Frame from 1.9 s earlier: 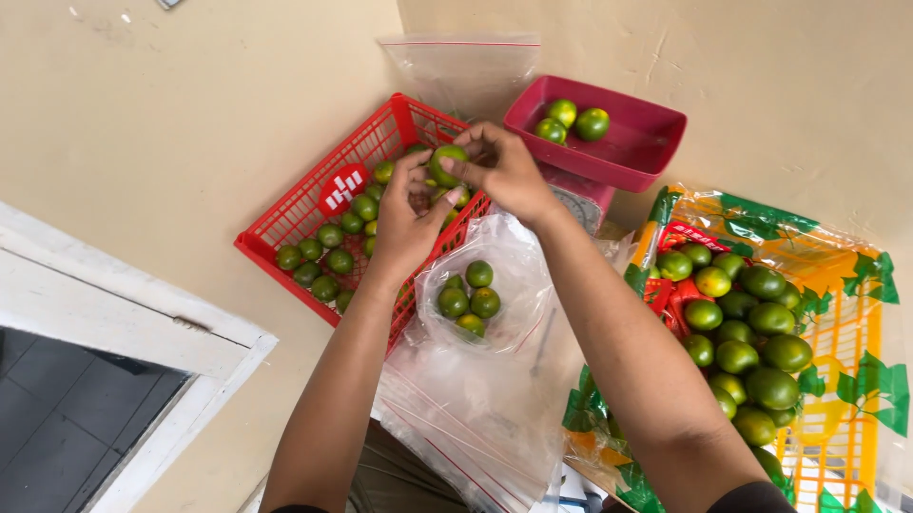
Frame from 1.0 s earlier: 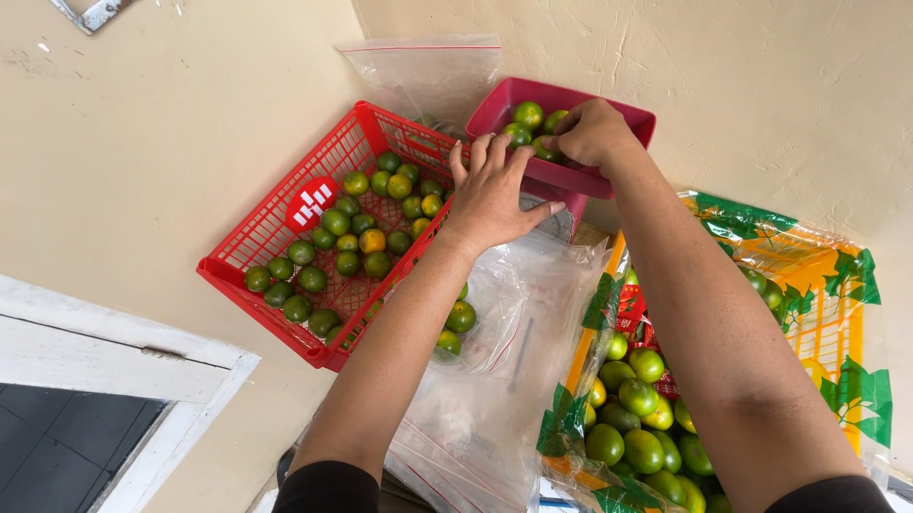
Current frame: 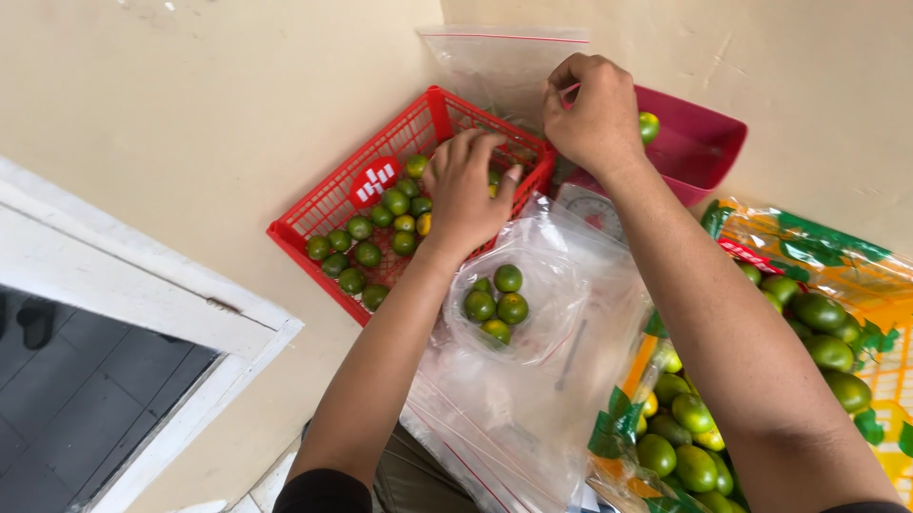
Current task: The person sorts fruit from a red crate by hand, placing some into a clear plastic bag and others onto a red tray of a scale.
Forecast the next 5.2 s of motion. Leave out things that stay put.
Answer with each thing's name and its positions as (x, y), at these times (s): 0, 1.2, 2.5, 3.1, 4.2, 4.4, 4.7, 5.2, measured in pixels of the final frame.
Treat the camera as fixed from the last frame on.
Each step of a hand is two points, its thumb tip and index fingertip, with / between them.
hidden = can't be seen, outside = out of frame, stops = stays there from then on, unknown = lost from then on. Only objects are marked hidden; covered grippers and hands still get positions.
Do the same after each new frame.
green citrus fruit: hidden hidden (370, 208) (384, 192) (388, 186) (386, 191) (409, 239) hidden
green-yellow citrus fruit: hidden hidden (402, 205) (415, 184) (418, 176) (420, 177) (427, 174) (411, 202)
left hand: (517, 178)/(504, 143) (400, 257)/(402, 258) (363, 207)/(371, 194) (371, 186)/(378, 174) (399, 192)/(384, 174) (384, 184)/(386, 170) (412, 226)/(416, 219) (400, 234)/(402, 186)
right hand: (554, 93)/(551, 88) (424, 241)/(403, 198) (369, 215)/(398, 203) (393, 194)/(409, 172) (409, 180)/(422, 157) (410, 174)/(414, 159) (419, 173)/(427, 151) (403, 198)/(419, 186)

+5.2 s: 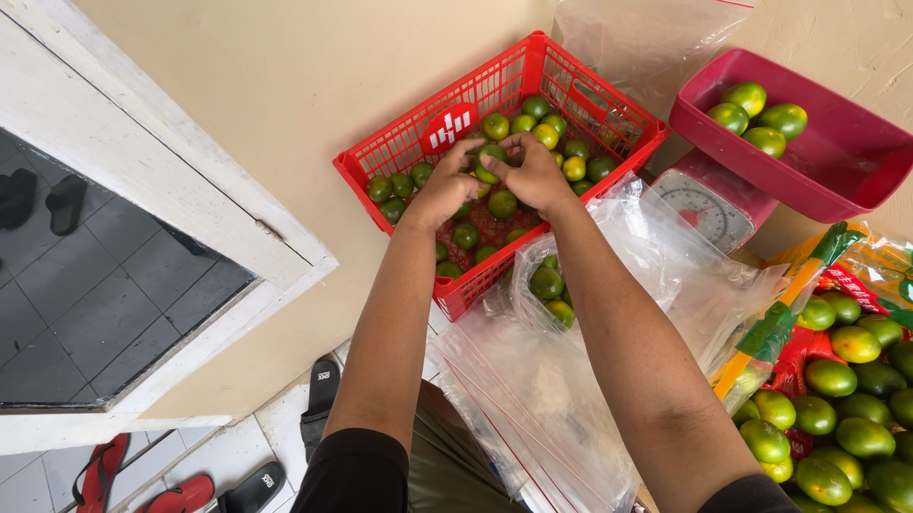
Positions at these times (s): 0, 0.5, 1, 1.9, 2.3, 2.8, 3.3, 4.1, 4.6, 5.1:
green-yellow citrus fruit: (489, 162) (473, 181) (459, 145) (461, 153) (463, 154) (465, 163) (471, 180) (454, 148) (459, 149) (461, 151)
green citrus fruit: hidden hidden (491, 171) (498, 147) (502, 143) (492, 186) (480, 211) stops
left hand: (471, 195)/(480, 143) (492, 198)/(482, 175) (481, 142)/(463, 134) (459, 138)/(467, 133) (468, 137)/(473, 133) (463, 140)/(467, 144) (473, 162)/(476, 168) (452, 137)/(459, 125) (458, 133)/(467, 125) (453, 134)/(467, 124)
right hand: (484, 156)/(500, 146) (502, 227)/(498, 186) (486, 180)/(493, 162) (483, 141)/(490, 128) (491, 138)/(495, 121) (487, 176)/(497, 163) (522, 233)/(523, 195) (471, 157)/(485, 130) (476, 148)/(493, 135) (483, 144)/(483, 137)

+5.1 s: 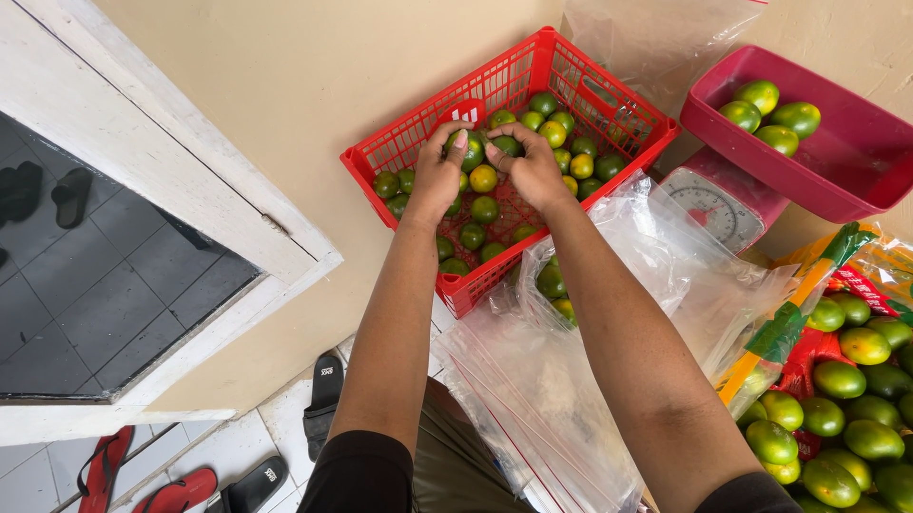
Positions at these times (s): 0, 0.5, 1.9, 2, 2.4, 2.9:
green-yellow citrus fruit: (465, 148) (465, 153) (484, 156) (487, 154) (519, 146) (645, 122)
dark green citrus fruit: (504, 147) (506, 186) (512, 212) (512, 212) (512, 212) hidden
left hand: (458, 131)/(471, 121) (449, 135)/(468, 135) (483, 135)/(488, 129) (486, 137)/(490, 128) (505, 145)/(510, 127) (635, 137)/(629, 103)
right hand: (487, 141)/(488, 134) (494, 204)/(505, 178) (487, 134)/(484, 137) (492, 134)/(492, 131) (520, 133)/(523, 126) (648, 111)/(652, 95)

